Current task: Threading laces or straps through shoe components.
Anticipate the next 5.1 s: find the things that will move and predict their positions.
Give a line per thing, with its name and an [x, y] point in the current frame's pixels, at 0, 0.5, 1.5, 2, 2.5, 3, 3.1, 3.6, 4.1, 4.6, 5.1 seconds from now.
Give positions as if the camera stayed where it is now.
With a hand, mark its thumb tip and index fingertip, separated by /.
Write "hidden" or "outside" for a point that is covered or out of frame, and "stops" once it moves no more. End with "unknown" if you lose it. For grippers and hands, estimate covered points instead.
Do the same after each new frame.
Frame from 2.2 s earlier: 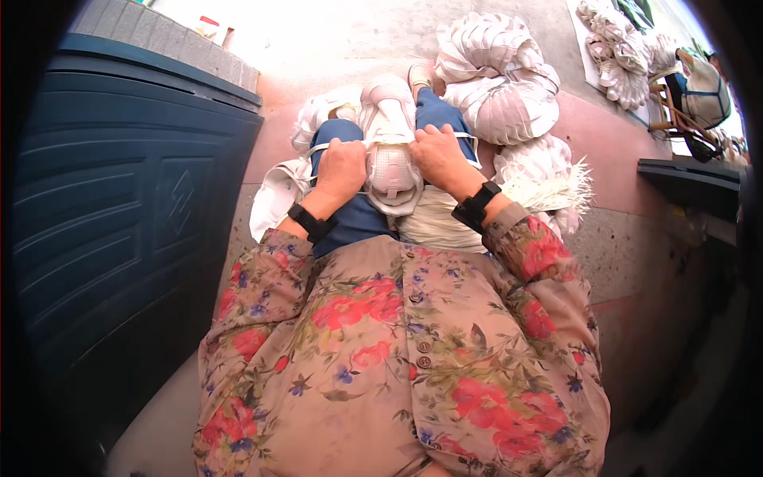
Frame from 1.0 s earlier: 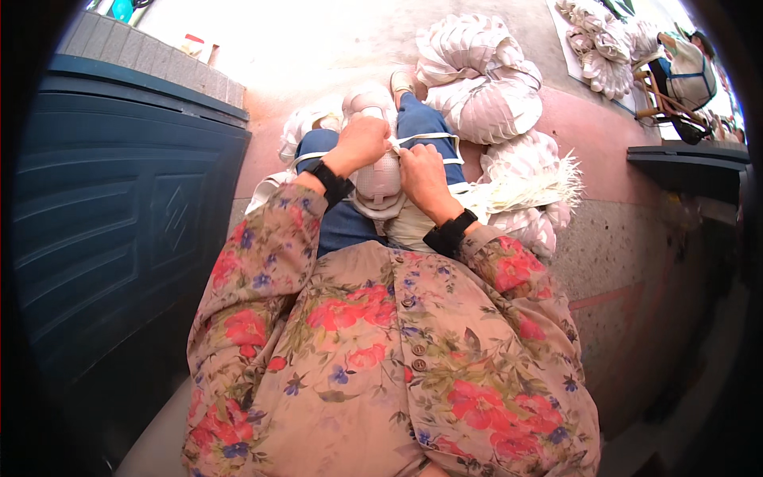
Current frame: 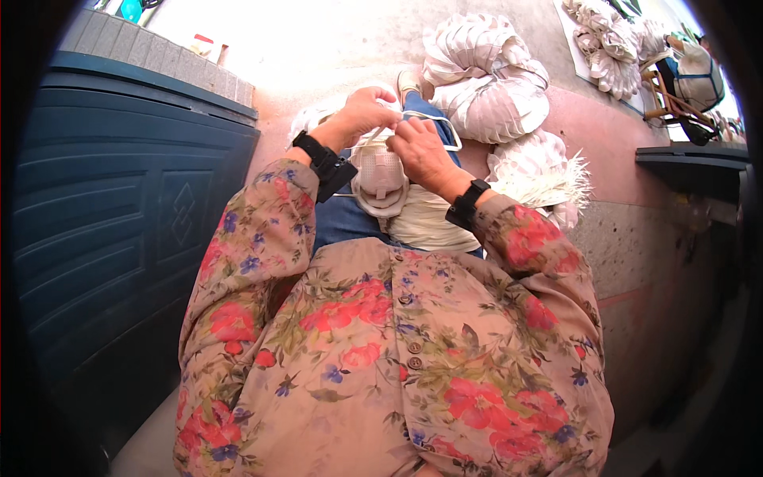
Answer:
flat white shoelace: [403, 116] [473, 134] [400, 149] [402, 150] [395, 143] [447, 151] [448, 152] [419, 154] [409, 151] [403, 120] [334, 152]
left hand: [400, 117]/[396, 105] [377, 134]/[375, 119] [356, 150]/[354, 146] [349, 155]/[346, 158] [335, 149]/[334, 145] [373, 152]/[375, 151] [377, 155]/[378, 153] [372, 161]/[371, 156] [375, 146]/[375, 144] [377, 133]/[377, 148] [174, 114]/[182, 112]

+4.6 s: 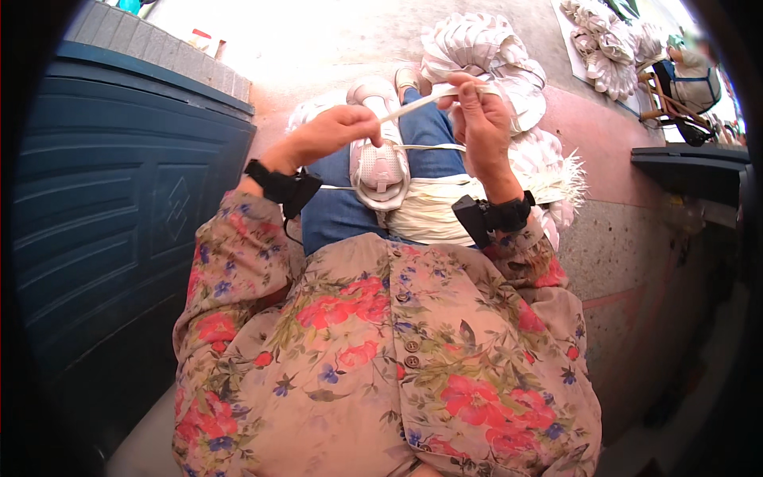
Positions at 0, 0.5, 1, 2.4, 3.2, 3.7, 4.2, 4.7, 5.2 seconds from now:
flat white shoelace: [405, 111] [334, 143] [383, 140] [382, 142] [361, 115] [359, 115] [371, 141] [374, 144] [366, 149]
left hand: [379, 124]/[378, 139] [172, 103]/[180, 101] [373, 156]/[369, 153] [379, 154]/[373, 155] [259, 12]/[274, 10] [252, 17]/[263, 11] [351, 146]/[355, 119] [368, 156]/[376, 121] [348, 161]/[344, 161]
right hand: [467, 87]/[448, 84] [402, 159]/[409, 160] [410, 165]/[415, 165] [391, 151]/[390, 140] [397, 154]/[398, 152] [391, 153]/[393, 156] [385, 150]/[380, 139] [378, 152]/[378, 145] [378, 154]/[385, 151]

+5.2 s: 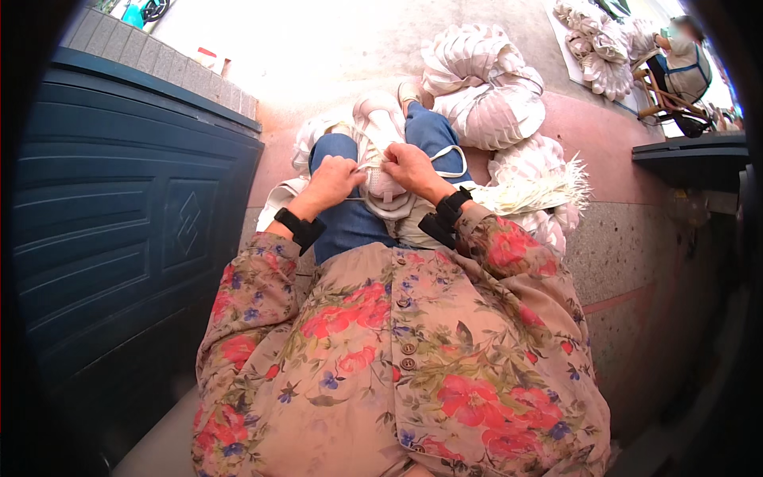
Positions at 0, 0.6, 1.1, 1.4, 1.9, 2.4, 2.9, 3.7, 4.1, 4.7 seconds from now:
flat white shoelace: [373, 160] [382, 161] [380, 164] [372, 165] [379, 159] [397, 137] [402, 144] [377, 164] [361, 163] [382, 165]
left hand: [356, 172]/[352, 173] [168, 174]/[171, 181] [305, 156]/[298, 142] [333, 170]/[334, 166] [370, 159]/[364, 160] [390, 163]/[390, 151] [396, 153]/[394, 150] [290, 114]/[302, 118] [192, 132]/[207, 131] [356, 169]/[356, 169]
right hand: [385, 165]/[391, 161] [578, 133]/[576, 137] [423, 164]/[422, 150] [404, 167]/[390, 155] [396, 159]/[387, 146] [422, 80]/[422, 73] [404, 138]/[397, 132] [402, 162]/[392, 154] [414, 144]/[425, 147] [422, 163]/[421, 165]

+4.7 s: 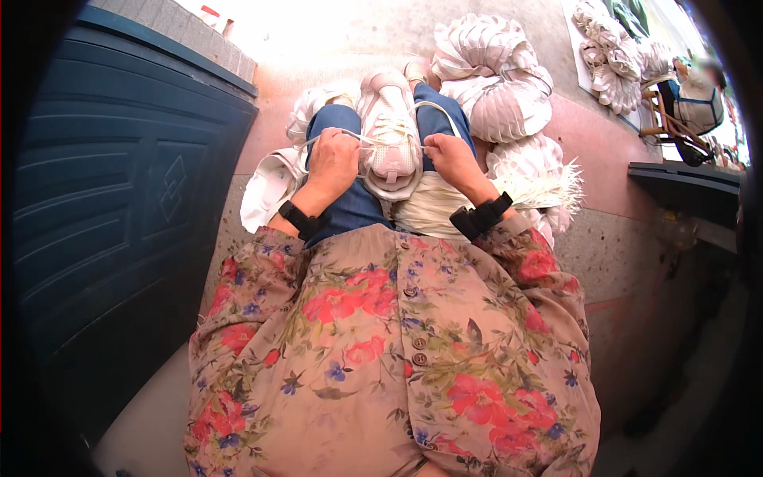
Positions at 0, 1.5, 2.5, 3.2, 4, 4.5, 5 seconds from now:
flat white shoelace: [386, 143] [389, 137] [397, 126] [384, 129] [421, 135] [389, 140] [394, 135]
left hand: [359, 145]/[359, 144] [371, 149]/[364, 150] [417, 101]/[414, 92] [425, 96]/[419, 86] [364, 131]/[367, 122] [355, 142]/[348, 142] [360, 147]/[357, 150]
right hand: [427, 147]/[426, 148] [414, 153]/[426, 152] [407, 155]/[405, 151] [412, 137]/[408, 127] [577, 78]/[556, 71] [377, 155]/[374, 160] [378, 152]/[380, 151]

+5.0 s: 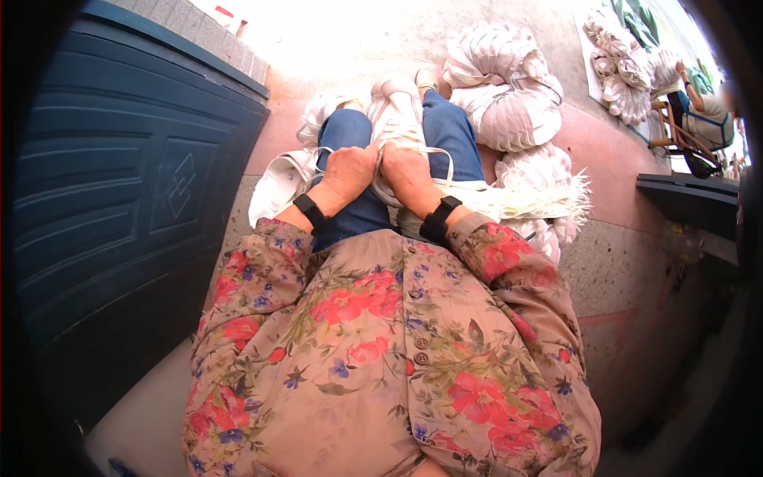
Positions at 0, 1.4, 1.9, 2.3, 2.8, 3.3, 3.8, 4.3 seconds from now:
flat white shoelace: [405, 143] [412, 144] [403, 143] [397, 145] [373, 149] [378, 144] stops
left hand: [371, 155]/[368, 157] [250, 82]/[262, 85] [241, 80]/[252, 88] [317, 138]/[316, 138] [359, 155]/[355, 163] [370, 160]/[367, 161] [366, 161]/[364, 159] [375, 168]/[374, 168]
right hand: [389, 159]/[391, 159] [502, 114]/[492, 119] [431, 161]/[433, 162] [430, 160]/[430, 160] [425, 159]/[424, 158] [420, 160]/[430, 162] [424, 160]/[425, 154] [420, 164]/[417, 162]

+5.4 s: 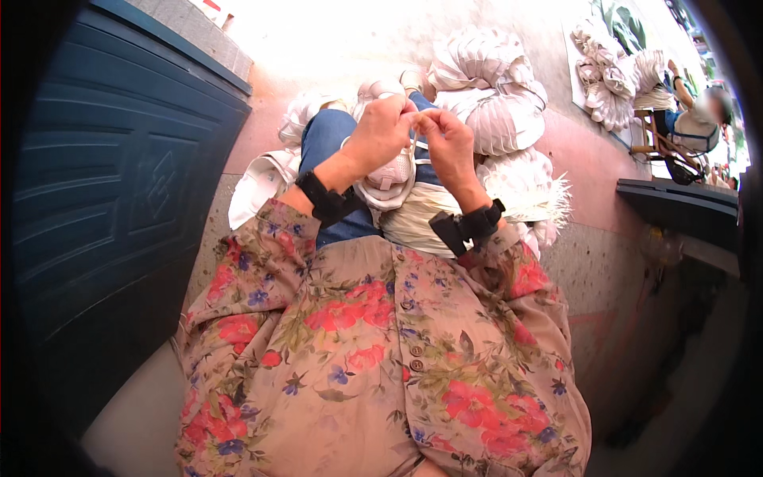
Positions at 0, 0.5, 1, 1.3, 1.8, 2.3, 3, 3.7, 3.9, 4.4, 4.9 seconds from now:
flat white shoelace: [412, 138] [391, 138] [315, 144] [315, 144] [315, 144] hidden hidden hidden hidden hidden hidden
white and pink shoe upper: [260, 186] [260, 186] [261, 192] [188, 158] [267, 119] [410, 169] [433, 184] [424, 186] [426, 168] [423, 162] [404, 157]
white and pink shoe upper: hidden hidden hidden [272, 198] [267, 167] [250, 159] [279, 200] stops
left hand: [412, 116]/[410, 123] [275, 142]/[270, 131] [247, 227]/[252, 231] [200, 150]/[195, 135] [306, 147]/[314, 151] [350, 161]/[335, 143] [373, 182]/[363, 163] [363, 182]/[358, 165] [368, 173]/[357, 146] [389, 167]/[370, 142] [285, 229]/[243, 216]
right hand: [421, 120]/[417, 122] [409, 99]/[409, 100] [467, 127]/[467, 125] [350, 163]/[349, 143] [317, 146]/[321, 134] [440, 155]/[419, 146] [431, 193]/[433, 190] [438, 178]/[408, 176] [446, 177]/[429, 174] [422, 170]/[428, 156] [414, 187]/[413, 182]

